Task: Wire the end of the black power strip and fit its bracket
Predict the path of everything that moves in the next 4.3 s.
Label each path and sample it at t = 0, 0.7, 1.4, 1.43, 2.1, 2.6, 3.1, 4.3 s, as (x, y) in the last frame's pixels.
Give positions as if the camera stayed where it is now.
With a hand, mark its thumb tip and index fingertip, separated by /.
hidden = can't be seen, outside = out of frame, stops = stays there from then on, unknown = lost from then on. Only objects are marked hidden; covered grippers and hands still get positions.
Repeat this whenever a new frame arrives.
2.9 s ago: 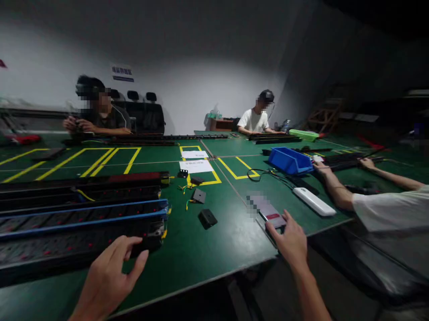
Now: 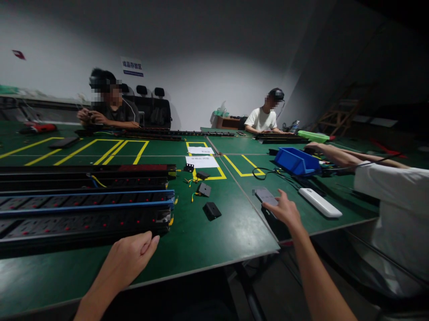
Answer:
right hand: (264, 202)/(279, 190) (206, 179)/(205, 179) (198, 194)/(196, 195) (197, 195)/(195, 196) (189, 206)/(185, 204) (180, 221)/(172, 219) (181, 224)/(175, 219) (182, 219)/(178, 218)

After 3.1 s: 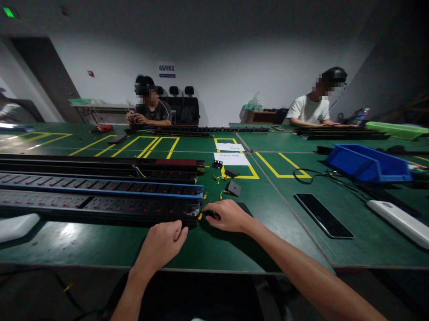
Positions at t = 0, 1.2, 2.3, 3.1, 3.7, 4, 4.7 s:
right hand: (209, 218)/(203, 213) (210, 214)/(206, 212) (206, 217)/(202, 214) (201, 214)/(203, 216) stops

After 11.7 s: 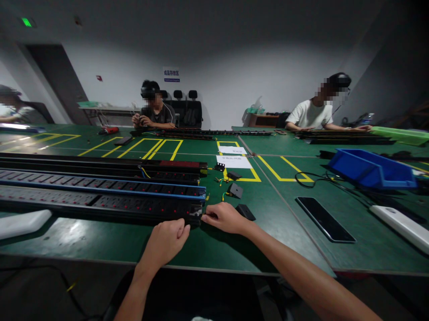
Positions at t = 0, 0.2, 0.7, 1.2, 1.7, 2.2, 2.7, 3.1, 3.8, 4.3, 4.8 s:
short yellow-green wire: (225, 193) (225, 193) (225, 193) (225, 193) (225, 193) (225, 193) (225, 193) (225, 193) (225, 193) (226, 198) (211, 197)
left hand: (186, 226)/(177, 238) (186, 227)/(177, 238) (186, 226)/(177, 238) (186, 226)/(177, 238) (186, 227)/(177, 239) (186, 226)/(177, 238) (186, 227)/(176, 238) (186, 227)/(177, 238) (187, 227)/(180, 239) (187, 227)/(180, 239) (198, 213)/(191, 219)
right hand: (204, 218)/(212, 222) (204, 218)/(212, 222) (204, 218)/(212, 222) (204, 218)/(212, 222) (223, 193)/(228, 199) (229, 205)/(236, 206) (229, 204)/(235, 207) (215, 210)/(208, 206) (222, 198)/(218, 195) (230, 198)/(226, 194) (217, 197)/(217, 199)

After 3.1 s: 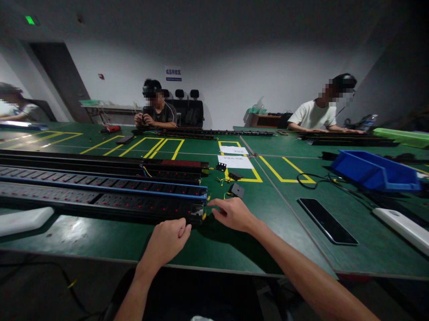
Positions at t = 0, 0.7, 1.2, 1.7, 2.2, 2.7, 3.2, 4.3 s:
short yellow-green wire: (227, 194) (227, 194) (228, 198) (212, 197) (212, 199) (209, 197) (214, 194) (228, 183)
left hand: (187, 226)/(178, 237) (188, 226)/(181, 238) (189, 227)/(181, 238) (199, 212)/(192, 218) (212, 200)/(212, 202) (209, 190)/(211, 190) (212, 190)/(213, 191) (225, 184)/(224, 183)
right hand: (216, 210)/(209, 206) (224, 198)/(220, 195) (231, 198)/(227, 194) (218, 196)/(218, 199) (212, 197)/(215, 201) (211, 200)/(212, 200) (215, 197)/(211, 197) (228, 191)/(225, 184)

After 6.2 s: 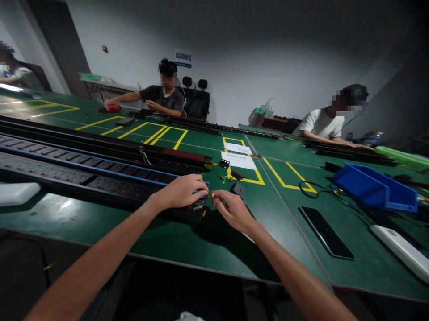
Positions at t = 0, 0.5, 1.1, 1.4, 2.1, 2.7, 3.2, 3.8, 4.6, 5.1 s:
short yellow-green wire: (209, 195) (213, 196) (210, 201) (208, 205) (208, 200) (209, 199) (210, 198) (210, 197) (210, 197) (210, 200)
left hand: (207, 192)/(207, 196) (211, 193)/(210, 197) (209, 198)/(205, 205) (209, 201)/(202, 209) (208, 192)/(199, 203) (210, 195)/(201, 206) (211, 200)/(202, 204) (209, 190)/(208, 198) (208, 192)/(198, 199) (211, 196)/(199, 202)
right hand: (216, 201)/(210, 200) (216, 198)/(214, 198) (213, 204)/(214, 213) (211, 209)/(213, 218) (212, 203)/(209, 211) (209, 201)/(211, 209) (209, 200)/(210, 207) (213, 201)/(211, 207) (215, 200)/(208, 204) (214, 204)/(211, 207)

